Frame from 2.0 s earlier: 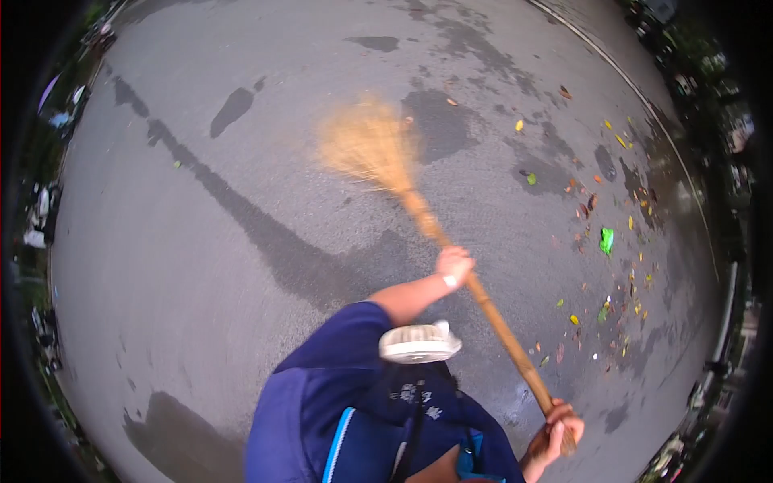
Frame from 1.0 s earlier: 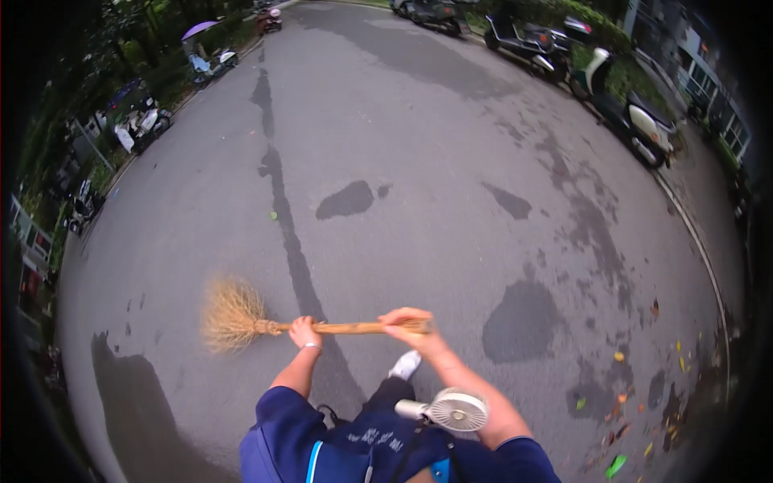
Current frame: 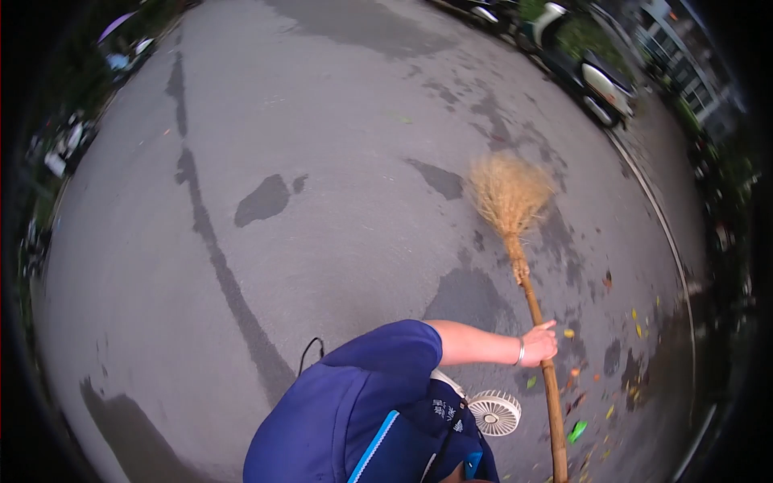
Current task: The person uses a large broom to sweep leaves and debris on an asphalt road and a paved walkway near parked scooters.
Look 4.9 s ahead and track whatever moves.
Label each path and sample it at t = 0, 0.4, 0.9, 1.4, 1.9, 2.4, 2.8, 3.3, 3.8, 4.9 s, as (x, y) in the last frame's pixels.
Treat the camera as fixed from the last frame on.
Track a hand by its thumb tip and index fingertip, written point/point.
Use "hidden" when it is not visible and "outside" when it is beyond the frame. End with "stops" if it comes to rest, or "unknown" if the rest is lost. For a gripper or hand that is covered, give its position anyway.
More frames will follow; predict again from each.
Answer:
large straw broom with bamboo handle: (529, 293) (310, 207) (347, 110) (424, 40) (317, 34) (423, 25) (513, 42) (589, 81) (566, 56) (608, 88)
small green leaf: (405, 120) (503, 126) (503, 126) (503, 126) (503, 126) (503, 126) (518, 30) (598, 148) (622, 214) (622, 214)
left hand: (539, 359)/(543, 355) (362, 223)/(361, 217) (388, 149)/(384, 147) (462, 79)/(460, 73) (303, 66)/(303, 64) (425, 63)/(424, 58) (512, 77)/(516, 77) (591, 123)/(589, 119) (551, 73)/(551, 70) (590, 108)/(588, 108)
right hand: (571, 476)/(570, 479) (511, 214)/(515, 211) (475, 85)/(482, 90) (534, 11)/(538, 25) (358, 6)/(358, 6) (432, 10)/(433, 13) outside/(545, 7) (585, 35)/(588, 37) (602, 70)/(604, 72) (657, 113)/(658, 117)

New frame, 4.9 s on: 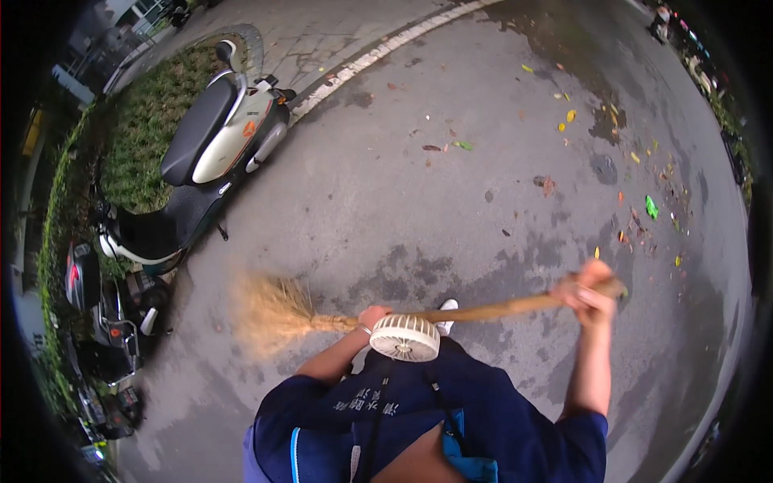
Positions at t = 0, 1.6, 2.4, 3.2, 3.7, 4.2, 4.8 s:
large straw broom with bamboo handle: (374, 321) (450, 367) (485, 243) (571, 223) (620, 355) (619, 178) (688, 315)
left hand: (395, 319)/(391, 316) (404, 403)/(410, 402) (440, 284)/(447, 289) (533, 239)/(534, 239) (565, 377)/(568, 379) (578, 188)/(578, 187) (653, 346)/(655, 348)

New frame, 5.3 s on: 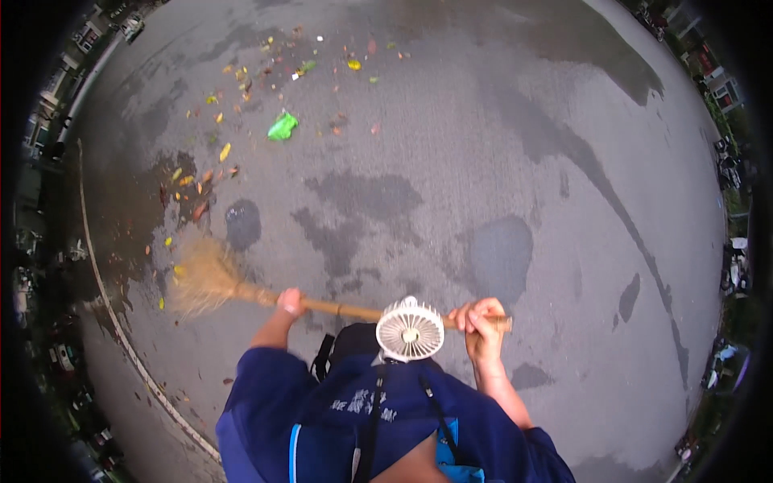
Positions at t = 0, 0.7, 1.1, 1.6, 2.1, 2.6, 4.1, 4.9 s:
large straw broom with bamboo handle: (308, 304) (434, 127) (286, 132) (435, 34) (453, 12) outside outside outside
bright green plastic wrapper: (283, 127) (283, 127) (190, 100) (152, 243) stops
left hand: (313, 304)/(310, 301) (468, 171)/(470, 169) (303, 174)/(302, 171) (465, 76)/(469, 71) (454, 50)/(453, 48) outside outside outside
right hand: (483, 314)/(488, 313) (626, 210)/(626, 214) (399, 48)/(407, 54) (660, 77)/(665, 87) outside outside outside outside

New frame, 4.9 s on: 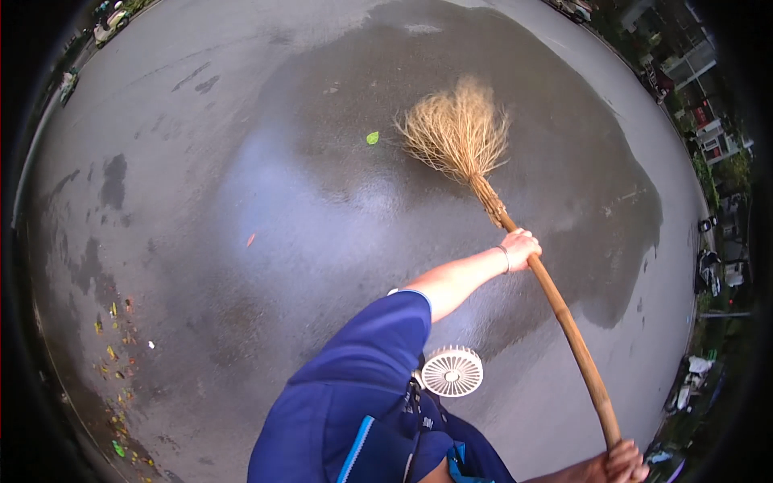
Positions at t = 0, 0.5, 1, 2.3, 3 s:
large straw broom with bamboo handle: (517, 235) (401, 215) (422, 256) outside hidden
left hand: (530, 263)/(529, 256) (385, 232)/(378, 232) (476, 286)/(476, 275) (185, 468)/(186, 463) unknown
right hand: (633, 458)/(624, 468) (576, 192)/(578, 199) (716, 349)/(710, 358) unknown

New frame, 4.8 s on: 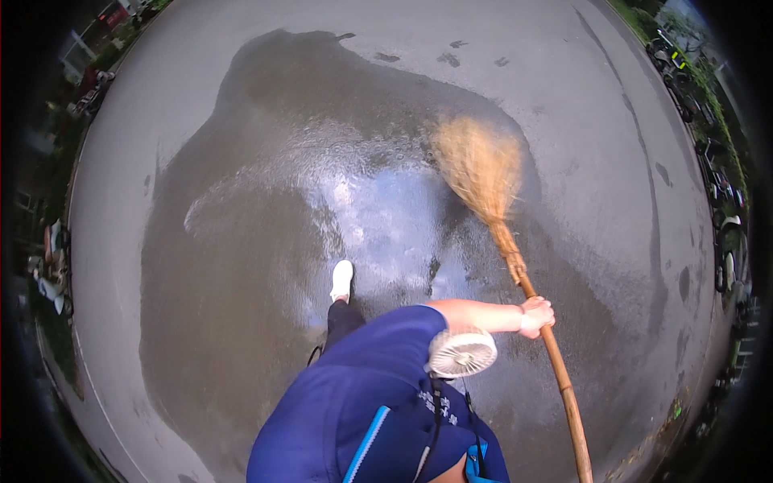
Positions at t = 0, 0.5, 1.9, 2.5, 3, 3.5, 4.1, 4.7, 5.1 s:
large straw broom with bamboo handle: (527, 285) (288, 174) (284, 48) (262, 38) (212, 84) (277, 41) (164, 183) (302, 160) (224, 269)
left hand: (532, 330)/(537, 323) (308, 203)/(305, 200) (312, 69)/(310, 68) (278, 64)/(277, 63) (225, 113)/(223, 112) (321, 57)/(324, 54) (187, 215)/(188, 214) (359, 207)/(360, 198) (273, 284)/(270, 283)
right hand: outside (400, 131)/(406, 132) outside outside (293, 12)/(296, 10) outside (202, 106)/(205, 103) (168, 444)/(172, 450) (221, 301)/(215, 312)

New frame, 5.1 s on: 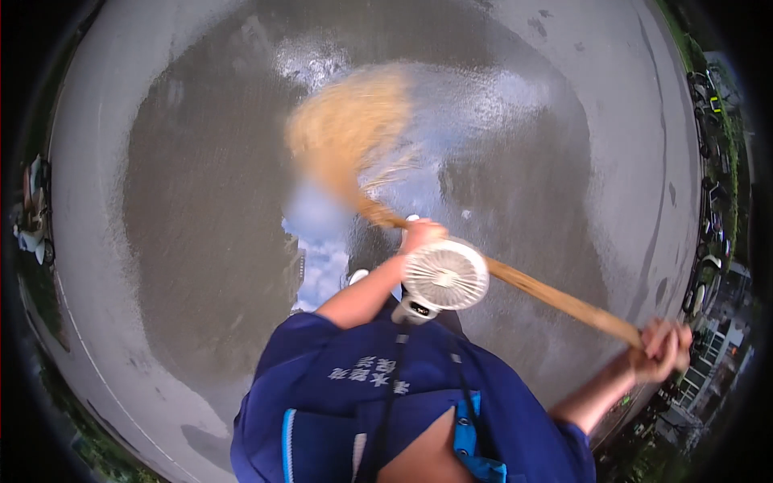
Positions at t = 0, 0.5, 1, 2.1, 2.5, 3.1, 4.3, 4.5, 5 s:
large straw broom with bamboo handle: (429, 239) (311, 360) (455, 424) outside outside outside (251, 482) outside (210, 429)
left hand: (442, 246)/(437, 244) (309, 337)/(307, 334) (480, 422)/(482, 418) outside (393, 470)/(394, 471) outside (276, 471)/(274, 470) (305, 480)/(306, 481) (231, 397)/(229, 394)
right hand: (665, 333)/(666, 341) (499, 382)/(507, 378) outside outside outside outside outside outside outside

